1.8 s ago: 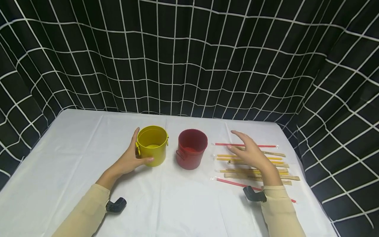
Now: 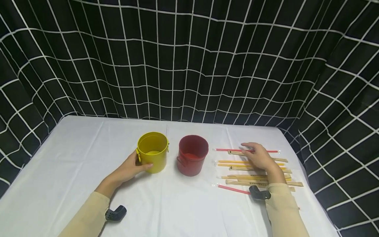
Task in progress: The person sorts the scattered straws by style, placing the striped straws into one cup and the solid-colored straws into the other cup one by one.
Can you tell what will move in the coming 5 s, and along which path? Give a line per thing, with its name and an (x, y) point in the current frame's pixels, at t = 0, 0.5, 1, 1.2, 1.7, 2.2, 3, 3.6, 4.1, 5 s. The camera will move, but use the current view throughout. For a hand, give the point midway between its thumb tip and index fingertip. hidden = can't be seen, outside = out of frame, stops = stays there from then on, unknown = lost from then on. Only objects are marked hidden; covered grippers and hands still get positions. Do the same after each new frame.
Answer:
red wrapped straw: (247, 151) (248, 154) (250, 152) (252, 148) (250, 137) (258, 129) (261, 119) (248, 115) (224, 113) (190, 116)
right hand: (245, 145) (248, 149) (250, 150) (252, 145) (252, 136) (258, 129) (261, 118) (248, 114) (227, 114) (197, 119)

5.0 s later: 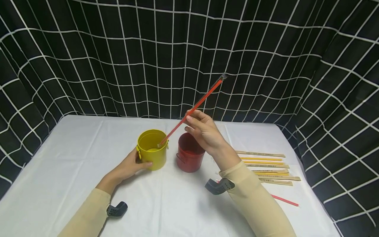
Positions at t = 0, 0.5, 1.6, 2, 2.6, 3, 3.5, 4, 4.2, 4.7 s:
red wrapped straw: (189, 113) (178, 113) (166, 119) (170, 122) stops
right hand: (196, 116) (182, 119) (174, 125) (178, 122) (189, 118) (198, 123) (210, 128) (224, 133) (229, 134) (235, 134)

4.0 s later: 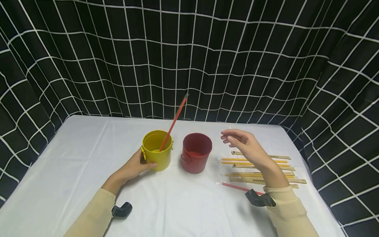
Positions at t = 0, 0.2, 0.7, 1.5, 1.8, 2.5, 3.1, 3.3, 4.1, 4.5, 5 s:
yellow wrapped straw: (255, 161) (255, 161) (255, 161) (255, 161) (255, 161) (255, 161) (254, 161) (256, 157) (256, 141) (257, 136) (256, 135)
right hand: (229, 134) (234, 135) (240, 136) (249, 149) (249, 152) (251, 156) (252, 158) (254, 154) (255, 137) (256, 134) (257, 131)

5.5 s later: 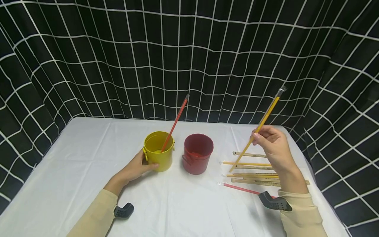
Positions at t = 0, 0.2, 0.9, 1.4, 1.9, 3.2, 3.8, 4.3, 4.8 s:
yellow wrapped straw: (254, 135) (251, 137) (249, 137) (228, 124) (200, 121) (178, 134) stops
right hand: (256, 133) (254, 134) (250, 133) (233, 121) (208, 120) (183, 138) (184, 133) (194, 126) (210, 127)

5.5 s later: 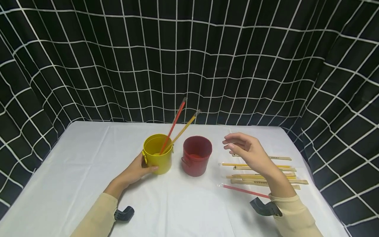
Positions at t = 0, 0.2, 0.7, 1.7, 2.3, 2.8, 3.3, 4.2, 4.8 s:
yellow wrapped straw: (256, 166) (256, 166) (256, 166) (256, 166) (256, 166) (256, 166) (256, 166) (256, 165) (255, 158)
right hand: (231, 140) (236, 142) (242, 144) (253, 156) (254, 158) (254, 159) (254, 162) (254, 161) (253, 154)

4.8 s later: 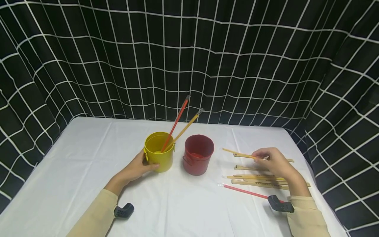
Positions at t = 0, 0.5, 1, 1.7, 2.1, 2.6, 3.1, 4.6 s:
yellow wrapped straw: (258, 159) (259, 155) (260, 145) (264, 141) (265, 141) (265, 140) (256, 137) (199, 128)
right hand: (255, 154) (255, 150) (260, 141) (263, 139) (263, 139) (264, 139) (253, 135) (204, 127)

